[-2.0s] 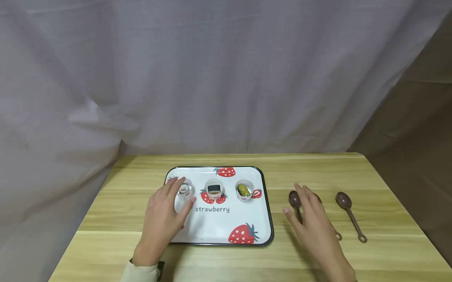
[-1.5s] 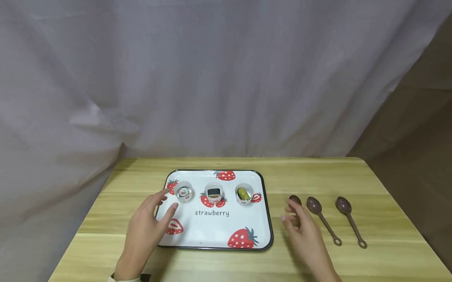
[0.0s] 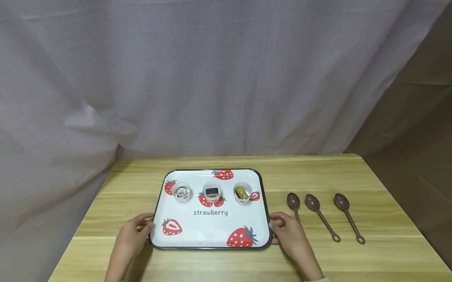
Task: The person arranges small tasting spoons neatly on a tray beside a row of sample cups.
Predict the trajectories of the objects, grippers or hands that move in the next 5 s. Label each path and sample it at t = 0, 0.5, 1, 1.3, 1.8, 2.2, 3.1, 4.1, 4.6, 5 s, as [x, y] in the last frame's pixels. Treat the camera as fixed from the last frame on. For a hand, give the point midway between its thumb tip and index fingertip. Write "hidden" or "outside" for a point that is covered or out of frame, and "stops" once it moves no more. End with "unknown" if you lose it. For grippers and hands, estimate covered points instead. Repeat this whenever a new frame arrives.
right hand: [277, 219] [277, 220] [277, 219] [277, 222] [276, 222] [277, 223] [305, 216] stops

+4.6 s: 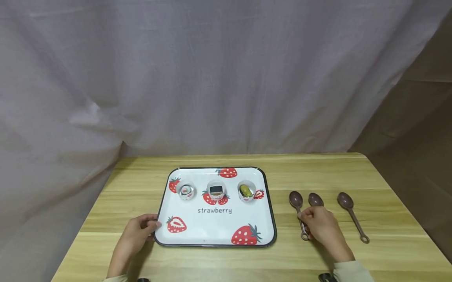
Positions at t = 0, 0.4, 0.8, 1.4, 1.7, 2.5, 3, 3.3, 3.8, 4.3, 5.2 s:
brown plastic spoon: [299, 211] [300, 211] [301, 211] [298, 208] [297, 205] [286, 199] [280, 197] [273, 196] [258, 193] [245, 193] [219, 189]
right hand: [306, 217] [308, 217] [309, 217] [305, 213] [303, 211] [293, 205] [286, 202] [279, 201] [266, 198] [252, 198] [227, 194]

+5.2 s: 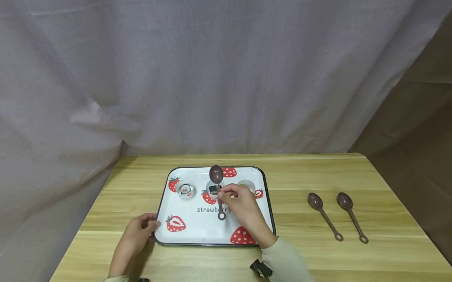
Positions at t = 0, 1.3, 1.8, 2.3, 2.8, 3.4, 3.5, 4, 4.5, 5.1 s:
brown plastic spoon: [218, 189] [198, 197] [200, 200] [200, 202] [201, 201] [200, 193] stops
right hand: [226, 193] [207, 204] [209, 206] [207, 214] [207, 217] [209, 207] [209, 205] [207, 202] [205, 205] [225, 202]

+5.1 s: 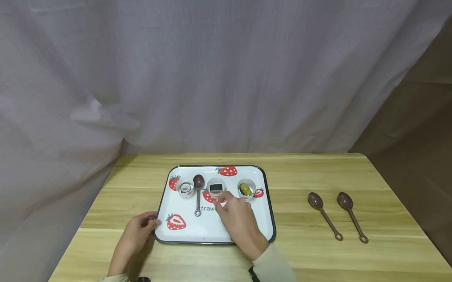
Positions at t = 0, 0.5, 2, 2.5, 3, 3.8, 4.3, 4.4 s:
right hand: [226, 201] [273, 198] [331, 213] stops

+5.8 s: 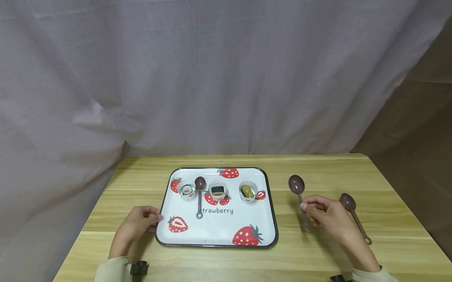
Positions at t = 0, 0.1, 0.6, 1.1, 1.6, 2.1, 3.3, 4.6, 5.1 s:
brown plastic spoon: [301, 199] [297, 197] [280, 192] [265, 189] [252, 186] [237, 194] [227, 200] [231, 206] [229, 204]
right hand: [307, 203] [304, 202] [287, 197] [272, 192] [260, 191] [246, 198] [234, 204] [239, 222] [239, 218]

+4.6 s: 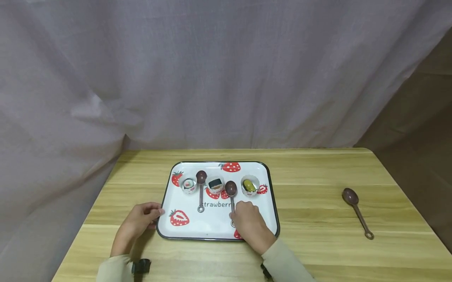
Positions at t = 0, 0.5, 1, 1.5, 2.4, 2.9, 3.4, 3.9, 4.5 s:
brown plastic spoon: [232, 201] [231, 199] [229, 187] stops
right hand: [241, 217] [240, 213] [237, 200] [238, 202] [240, 206] [243, 209] [262, 208] [299, 197] [342, 198]

